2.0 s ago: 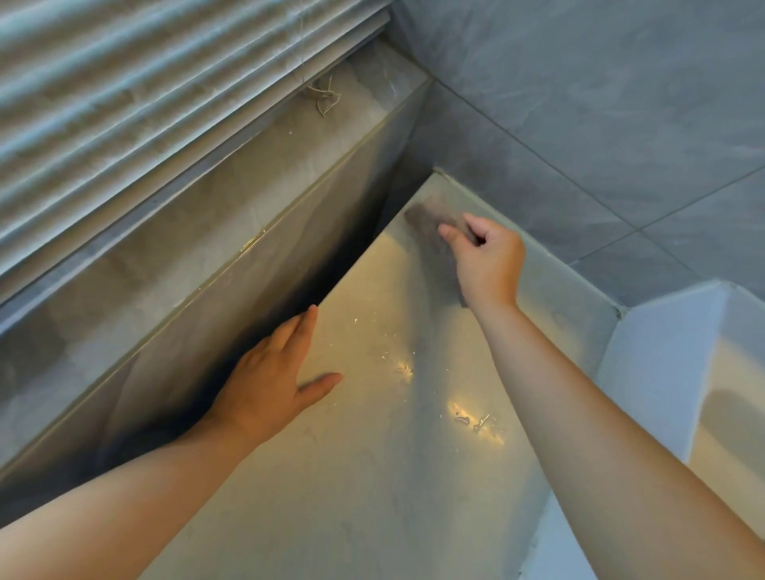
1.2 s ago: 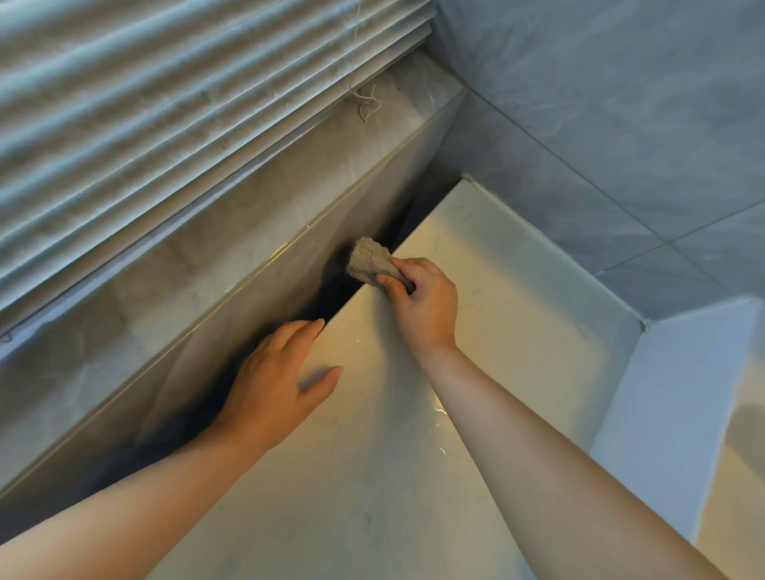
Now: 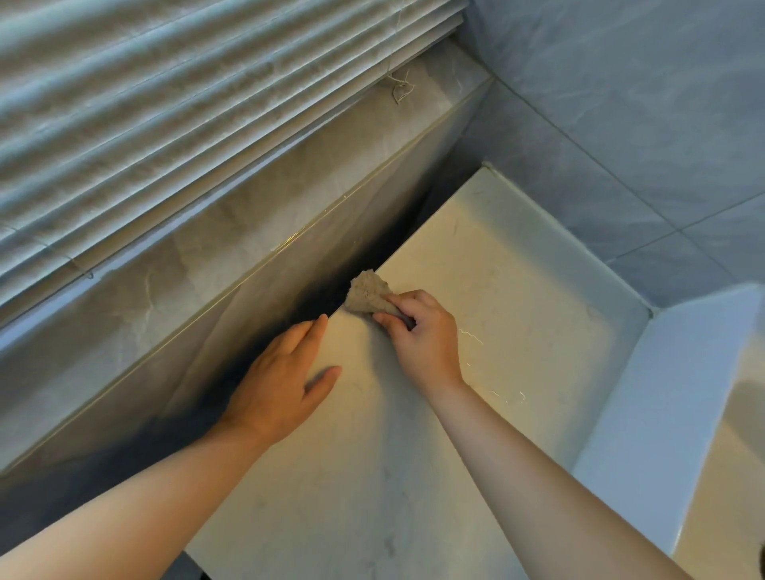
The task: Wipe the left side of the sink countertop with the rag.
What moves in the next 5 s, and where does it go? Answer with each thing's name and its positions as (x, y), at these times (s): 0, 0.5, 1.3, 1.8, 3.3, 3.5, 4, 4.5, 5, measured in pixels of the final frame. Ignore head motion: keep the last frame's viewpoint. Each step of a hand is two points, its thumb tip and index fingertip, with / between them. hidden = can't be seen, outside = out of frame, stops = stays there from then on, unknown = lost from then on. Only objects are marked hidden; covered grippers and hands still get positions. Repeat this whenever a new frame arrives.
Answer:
gray rag: (377, 299) (467, 269) (506, 319) (493, 327) (483, 428) (550, 415) (549, 399) (491, 464) (516, 405)
left hand: (342, 363)/(323, 308) (338, 364)/(322, 314) (338, 364)/(323, 312) (354, 391)/(343, 328) (362, 429)/(349, 363) (360, 437)/(349, 363) (364, 445)/(356, 361) stops
right hand: (378, 312)/(374, 297) (468, 283)/(470, 268) (506, 326)/(507, 323) (494, 343)/(497, 328) (484, 444)/(488, 429) (557, 424)/(557, 413) (552, 425)/(561, 406) (499, 481)/(493, 477) (528, 421)/(541, 401)

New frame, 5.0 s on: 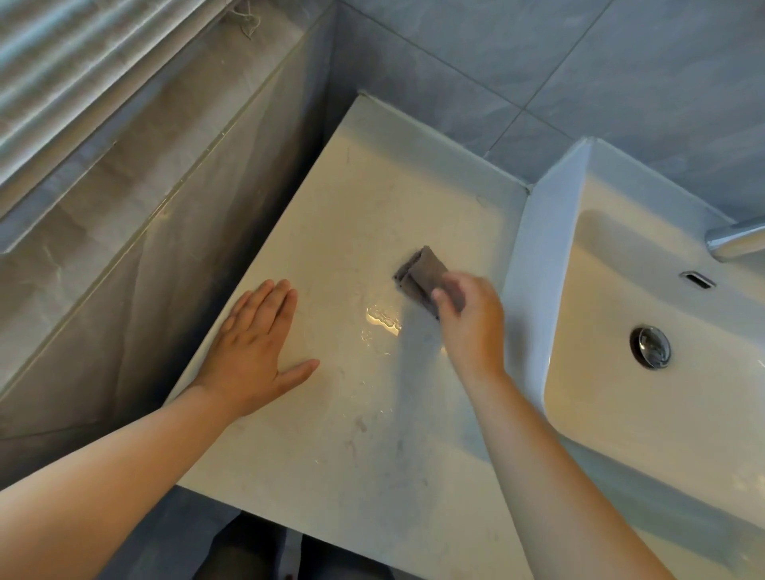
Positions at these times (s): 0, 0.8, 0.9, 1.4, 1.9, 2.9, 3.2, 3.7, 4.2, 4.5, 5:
gray rag: (430, 283) (430, 273) (431, 273) (410, 315) (461, 290) (450, 317) (431, 304) (443, 369) (453, 394) (389, 380) (469, 439)
left hand: (316, 354)/(289, 291) (316, 356)/(287, 292) (316, 356)/(287, 291) (313, 359)/(287, 291) (311, 361)/(287, 291) (304, 386)/(281, 318) (292, 416)/(259, 349) (294, 422)/(258, 347) (277, 431)/(258, 348) (277, 434)/(259, 349) (276, 441)/(262, 348)
right hand: (441, 291)/(448, 274) (435, 293)/(439, 282) (426, 299)/(436, 285) (428, 331)/(424, 319) (473, 306)/(467, 296) (456, 326)/(461, 313) (435, 317)/(437, 306) (448, 374)/(452, 363) (455, 404)/(461, 393) (394, 385)/(397, 375) (476, 449)/(485, 438)

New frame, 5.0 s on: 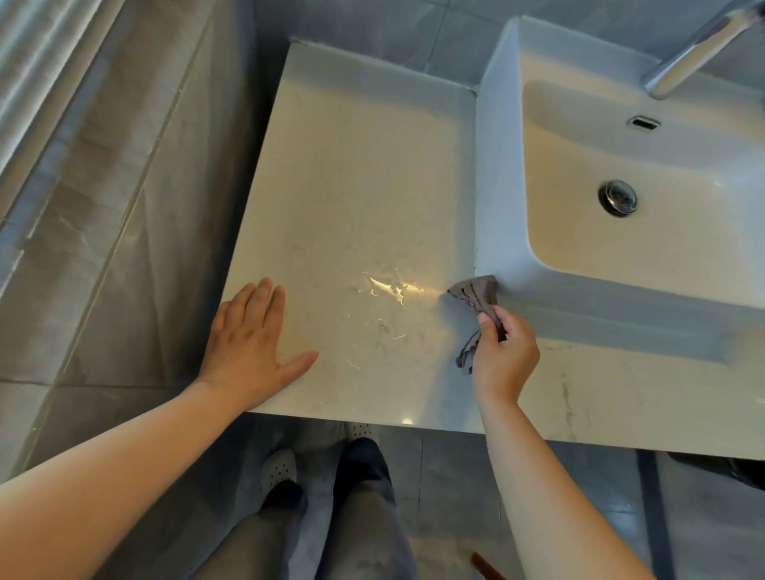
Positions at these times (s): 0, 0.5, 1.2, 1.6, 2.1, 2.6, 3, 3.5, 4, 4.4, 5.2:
gray rag: (478, 310) (421, 328) (464, 360) (389, 377) (409, 393) (418, 355) (435, 297) (364, 278) (439, 278) (378, 242) (431, 329)
left hand: (314, 350)/(277, 285) (315, 350)/(277, 283) (313, 359)/(278, 290) (306, 359)/(277, 292) (276, 390)/(247, 326) stops
right hand: (486, 315)/(492, 305) (423, 340)/(430, 329) (465, 371)/(472, 360) (392, 391)/(396, 377) (408, 408)/(414, 396) (423, 360)/(427, 348) (438, 299)/(443, 292) (368, 285)/(369, 274) (444, 277)/(446, 270) (383, 249)/(386, 240) (436, 328)/(439, 320)

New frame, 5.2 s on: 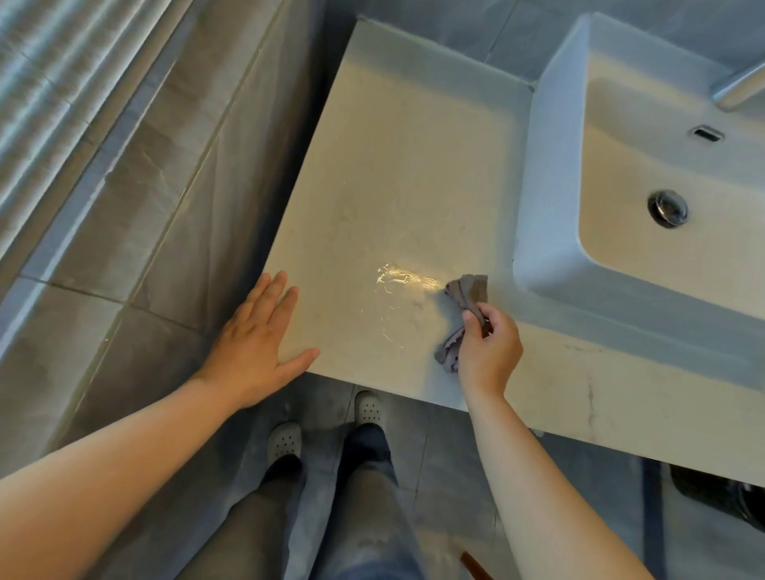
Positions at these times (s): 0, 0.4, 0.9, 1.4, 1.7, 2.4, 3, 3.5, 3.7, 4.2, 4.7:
gray rag: (466, 311) (407, 302) (444, 349) (367, 350) (391, 338) (382, 282) (461, 258) (464, 243) (434, 239) (366, 233) (400, 205)
left hand: (315, 347)/(290, 283) (295, 352)/(273, 292) (294, 360)/(272, 301) (288, 358)/(271, 302) (287, 353)/(272, 301) (292, 345)/(272, 304) (296, 343)/(273, 304) (303, 338)/(273, 306) (304, 337)/(274, 306) (307, 331)/(276, 307) (292, 322)/(270, 296)
right hand: (472, 310)/(475, 303) (408, 310)/(412, 300) (450, 354)/(453, 342) (364, 362)/(368, 351) (398, 336)/(401, 326) (380, 292)/(383, 282) (469, 250)/(464, 247) (461, 256)/(471, 242) (427, 257)/(436, 241) (375, 239)/(375, 221) (400, 221)/(406, 204)

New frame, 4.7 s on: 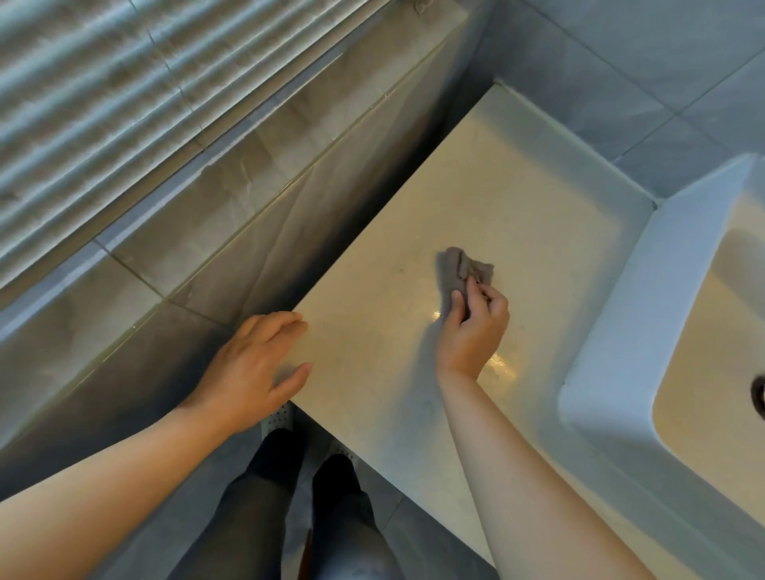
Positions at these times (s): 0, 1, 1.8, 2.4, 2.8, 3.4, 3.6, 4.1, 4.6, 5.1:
gray rag: (465, 280) (372, 252) (348, 239) (382, 258) (402, 271) (489, 319) (495, 319) (367, 393) (488, 377) (379, 405)
left hand: (309, 362)/(302, 322) (290, 339)/(285, 301) (271, 360)/(263, 328) (278, 367)/(260, 333) (279, 370)/(271, 338) (300, 431)/(297, 356) (304, 434)/(299, 356) (288, 437)/(293, 354) (284, 434)/(292, 354) (268, 426)/(274, 356)
right hand: (458, 296)/(471, 281) (380, 267)/(378, 251) (355, 249)/(355, 233) (395, 269)/(394, 251) (411, 284)/(409, 269) (495, 331)/(500, 315) (501, 335)/(502, 319) (376, 416)/(373, 395) (492, 386)/(499, 370) (375, 425)/(385, 402)

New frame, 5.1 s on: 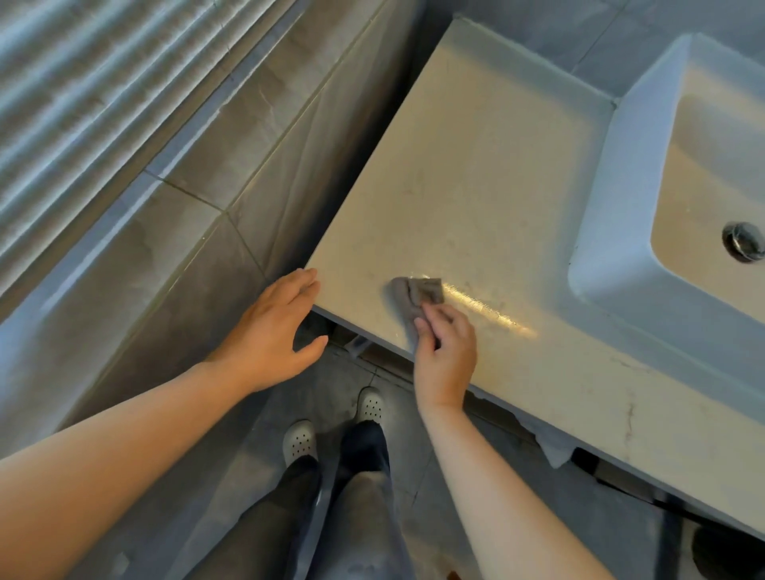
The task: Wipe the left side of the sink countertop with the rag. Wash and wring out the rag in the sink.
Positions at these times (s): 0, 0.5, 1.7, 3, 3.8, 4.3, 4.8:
gray rag: (418, 304) (441, 251) (370, 205) (532, 275) (369, 350) (628, 351) outside
left hand: (326, 336)/(316, 277) (279, 367)/(263, 328) (246, 379)/(226, 353) (353, 341)/(339, 305) (268, 356)/(258, 322) (465, 295)/(458, 256) outside
right hand: (419, 321)/(423, 301) (447, 254)/(451, 238) (369, 218)/(375, 198) (527, 289)/(534, 279) (374, 332)/(371, 317) (662, 350)/(658, 324) outside

